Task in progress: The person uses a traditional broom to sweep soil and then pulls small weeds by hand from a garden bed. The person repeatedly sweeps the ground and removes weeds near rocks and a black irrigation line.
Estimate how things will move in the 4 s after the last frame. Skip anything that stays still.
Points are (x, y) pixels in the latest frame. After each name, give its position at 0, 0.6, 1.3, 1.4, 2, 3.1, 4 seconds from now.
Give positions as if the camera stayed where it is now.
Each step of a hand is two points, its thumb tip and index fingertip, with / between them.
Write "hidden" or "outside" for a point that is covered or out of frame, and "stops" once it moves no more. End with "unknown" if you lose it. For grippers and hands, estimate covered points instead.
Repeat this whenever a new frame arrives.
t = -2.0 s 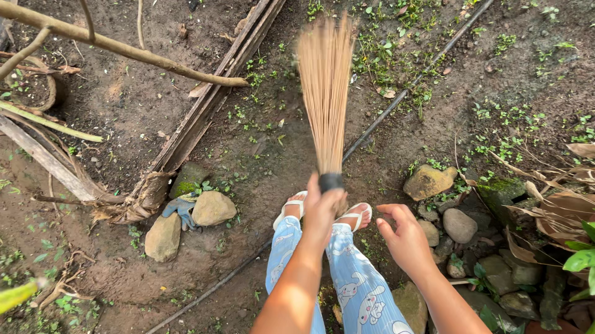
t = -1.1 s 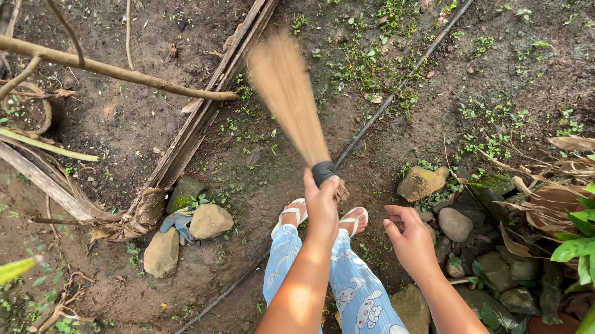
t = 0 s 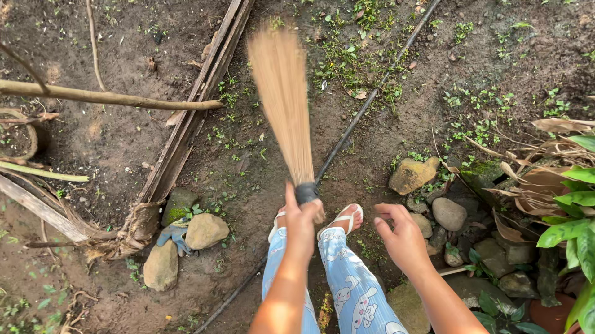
straw stick broom: (288, 122) (294, 101) (291, 127) (283, 143) (328, 146) (359, 82) outside
left hand: (315, 203)/(289, 184) (330, 187)/(302, 169) (326, 203)/(307, 182) (333, 199)/(317, 185) (307, 219)/(312, 205) (332, 88)/(335, 91) (300, 18)/(308, 8)
right hand: (377, 219)/(378, 208) (381, 220)/(383, 208) (383, 220)/(385, 208) (383, 219)/(386, 208) (385, 216)/(387, 206) (354, 183)/(361, 174) (358, 180)/(365, 171)

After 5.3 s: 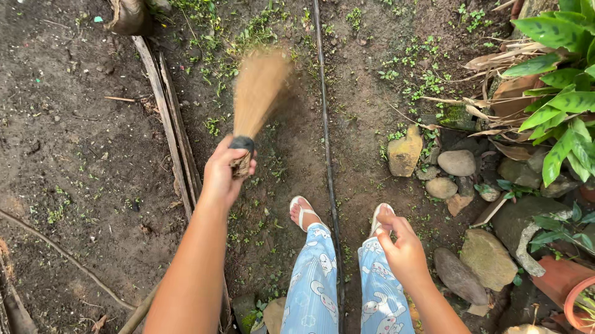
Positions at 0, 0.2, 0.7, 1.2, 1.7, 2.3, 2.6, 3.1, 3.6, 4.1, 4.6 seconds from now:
straw stick broom: (254, 107) (231, 73) (337, 118) (302, 116) (329, 114) (346, 116) (344, 115) (350, 115) (349, 113) (346, 110) (338, 110)
curled brown dry leaf: hidden hidden hidden hidden hidden hidden (435, 136) (357, 129) stops
small dark dry leaf: hidden hidden hidden hidden hidden hidden hidden hidden hidden (421, 138) (353, 150)
left hand: (247, 154)/(240, 135) (281, 160)/(247, 130) (314, 146)/(318, 138) (330, 184)/(319, 166) (367, 172)/(363, 159) (376, 149)/(377, 148) (377, 151)/(376, 150) (382, 153)/(379, 153) (380, 155)/(375, 155) (382, 158)/(377, 152) (346, 134)/(344, 130)
right hand: (380, 232)/(379, 218) (383, 235)/(383, 222) (403, 229)/(403, 218) (385, 210)/(382, 205) (421, 162)/(423, 160) (427, 150)/(429, 145) (436, 145)/(434, 139) (409, 142)/(406, 138) (416, 147)/(421, 146) (419, 139)/(421, 141) (355, 154)/(358, 149)

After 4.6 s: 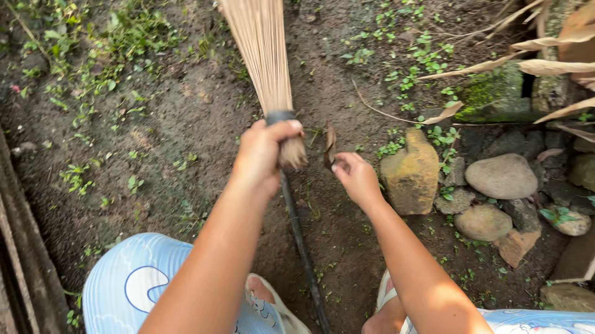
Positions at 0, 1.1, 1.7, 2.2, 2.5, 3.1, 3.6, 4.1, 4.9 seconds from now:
straw stick broom: (268, 70) (263, 88) (255, 85) (251, 88) (246, 88) (236, 82) (234, 83) (237, 75) (369, 91)
left hand: (297, 122)/(294, 117) (285, 134)/(286, 131) (280, 137)/(281, 134) (278, 138)/(278, 134) (270, 135)/(273, 134) (262, 139)/(262, 137) (260, 137)/(264, 134) (272, 143)/(266, 134) (304, 173)/(297, 144)
right hand: (335, 169)/(338, 160) (320, 225)/(322, 219) (323, 217)/(326, 214) (330, 159)/(336, 161) (322, 129)/(324, 124) (319, 129)/(319, 124) (327, 124)/(331, 122) (285, 114)/(281, 108) (444, 151)/(452, 149)

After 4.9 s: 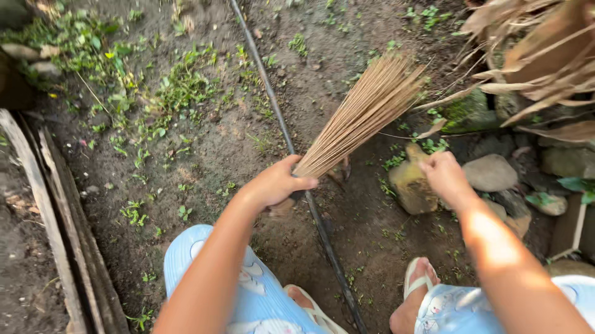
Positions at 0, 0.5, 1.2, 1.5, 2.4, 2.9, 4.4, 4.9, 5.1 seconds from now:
straw stick broom: (353, 125) (361, 141) (302, 152) (227, 171) (168, 102) (157, 195) (295, 107) (260, 31) (323, 2)
curled brown dry leaf: (346, 167) (346, 167) (346, 167) (331, 138) (275, 29) (272, 7) stops
pale dry leaf with long thin stem: (431, 130) (431, 130) (332, 105) (288, 94) (275, 49) (268, 25) stops
left hand: (316, 183)/(308, 167) (281, 190)/(268, 168) (222, 220)/(189, 195) (149, 223)/(125, 191) (111, 197)/(64, 187) (56, 249)/(29, 216) (244, 143)/(227, 127) (244, 100)/(237, 107) (318, 91)/(289, 59)
right hand: (422, 165)/(429, 164) (489, 151)/(493, 146) (457, 163)/(459, 152) (437, 161)/(440, 150) (435, 176)/(438, 165) (407, 169)/(413, 165) (481, 146)/(479, 135) (446, 148)/(447, 142) (453, 138)/(453, 133)

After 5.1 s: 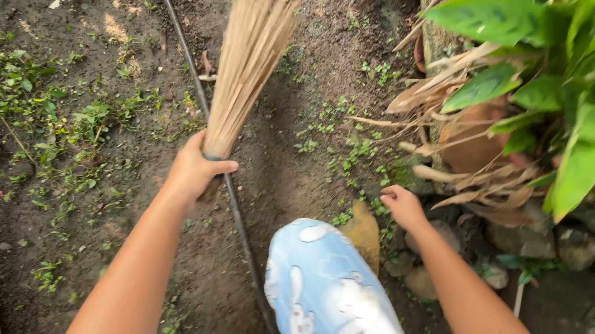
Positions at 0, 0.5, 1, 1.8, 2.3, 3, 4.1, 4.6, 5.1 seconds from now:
straw stick broom: (242, 83) (310, 58) (320, 51) (316, 92) (315, 101) stops
left hand: (235, 167)/(211, 131) (300, 137)/(279, 100) (312, 105)/(305, 74) (302, 158)/(300, 130) (303, 160)/(302, 130) (298, 163)/(299, 132) stops
right hand: (383, 199)/(384, 193) (384, 196)/(383, 189) (382, 214)/(387, 206) (380, 216)/(385, 220) (383, 210)/(385, 219) (373, 222)/(378, 226) (382, 192)/(379, 189) (387, 190)/(386, 186) (390, 189)/(383, 185)

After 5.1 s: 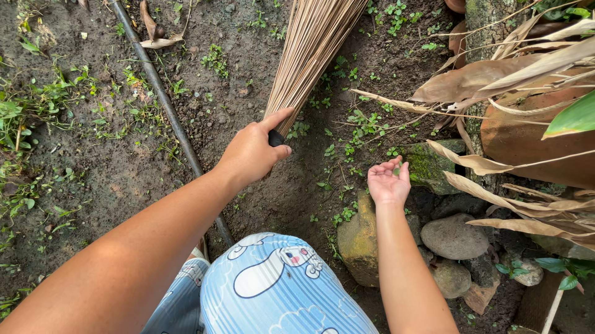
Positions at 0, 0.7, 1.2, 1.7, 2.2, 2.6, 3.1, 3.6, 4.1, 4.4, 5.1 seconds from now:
straw stick broom: (308, 61) (305, 61) (303, 60) (303, 58) (299, 53) (298, 55) (295, 55) (288, 54) (285, 53) (283, 52) (280, 50)
left hand: (287, 154)/(290, 109) (286, 155)/(288, 111) (285, 156)/(289, 111) (282, 158)/(286, 114) (279, 157)/(283, 113) (279, 158)/(282, 113) (277, 160)/(282, 115) (269, 160)/(274, 114) (264, 162)/(270, 116) (263, 161)/(268, 117) (260, 165)/(265, 119)
right hand: (408, 162)/(400, 157) (352, 164)/(345, 165) (380, 157)/(395, 147) (387, 156)/(392, 157) (380, 159)/(397, 151) (384, 155)/(388, 154) (345, 151)/(366, 137) (365, 150)/(372, 154) (333, 169)/(339, 157) (328, 155)/(333, 155) (326, 145)/(338, 141)

